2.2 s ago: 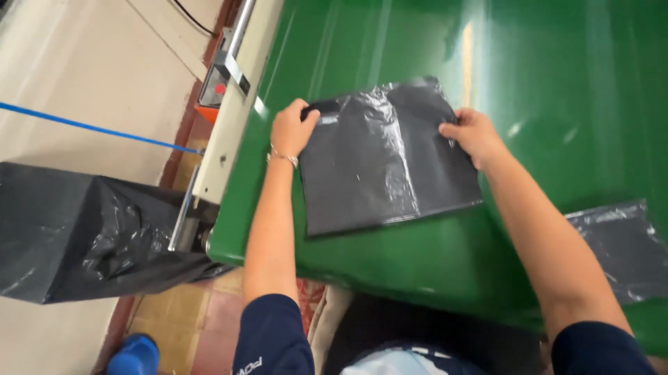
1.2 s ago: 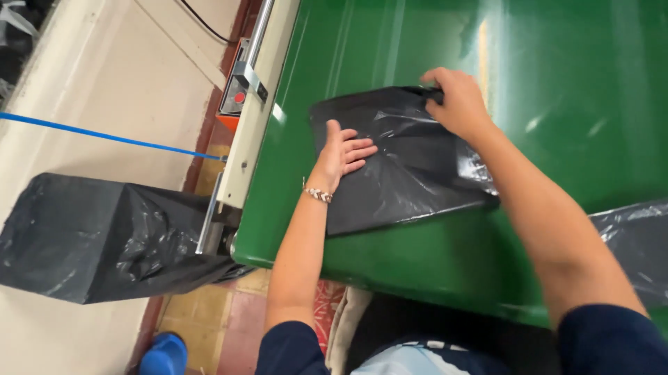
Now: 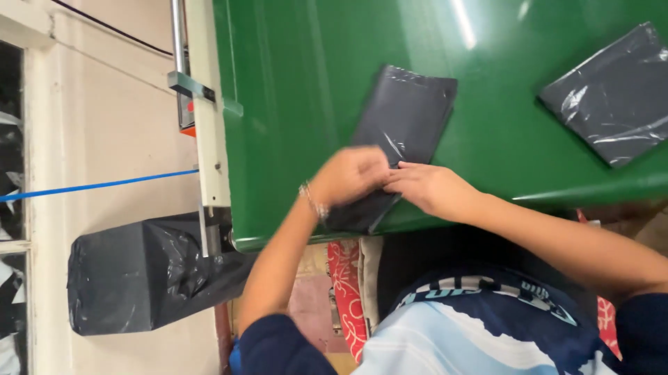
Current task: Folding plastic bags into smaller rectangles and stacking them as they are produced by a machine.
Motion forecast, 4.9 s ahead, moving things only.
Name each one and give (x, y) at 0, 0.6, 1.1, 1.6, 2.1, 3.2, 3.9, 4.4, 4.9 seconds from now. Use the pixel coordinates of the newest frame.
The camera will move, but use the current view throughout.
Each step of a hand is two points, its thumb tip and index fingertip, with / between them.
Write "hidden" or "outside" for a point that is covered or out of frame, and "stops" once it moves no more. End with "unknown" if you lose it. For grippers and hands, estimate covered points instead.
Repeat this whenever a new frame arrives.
black plastic bag: (397, 135) (411, 116) (618, 103) (649, 108) outside outside hidden hidden hidden
folded black plastic bag: (614, 94) (614, 94) (660, 94) (645, 92) outside hidden hidden hidden hidden
left hand: (394, 170)/(387, 173) (382, 112)/(364, 110) (565, 78)/(542, 67) (624, 74)/(594, 55) outside outside outside outside unknown
right hand: (399, 192)/(388, 188) (432, 138)/(425, 127) (660, 114)/outside outside outside outside outside outside unknown

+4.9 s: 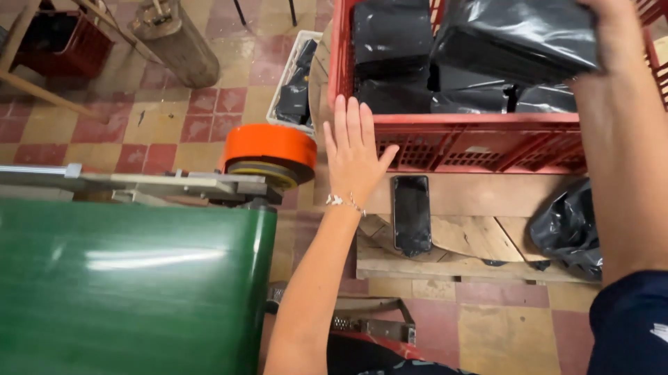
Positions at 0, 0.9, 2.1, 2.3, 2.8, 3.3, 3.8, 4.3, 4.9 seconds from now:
stack of folded black bags: (519, 36) (477, 95) hidden hidden hidden hidden hidden hidden hidden
left hand: (400, 145)/(364, 105) (403, 147)/(366, 113) outside outside outside outside outside outside outside
right hand: (656, 28)/(642, 36) (490, 108)/(491, 111) (279, 279)/(290, 256) (218, 317)/(231, 269) (230, 291)/(246, 272) (210, 372)/(236, 363) (89, 368)/(114, 335) (100, 358)/(106, 320) outside

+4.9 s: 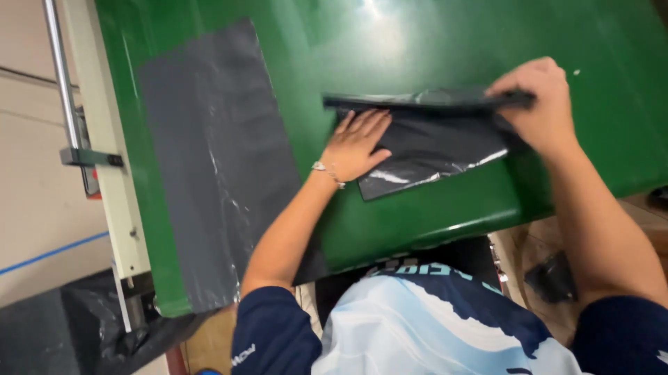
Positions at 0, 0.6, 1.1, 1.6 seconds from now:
left hand: (389, 151)/(389, 117) (387, 143)/(384, 127) (417, 191)/(396, 134) (377, 182)/(377, 197)
right hand: (501, 105)/(493, 96) (529, 138)/(495, 122) (428, 151)/(443, 103) (409, 197)/(402, 159)

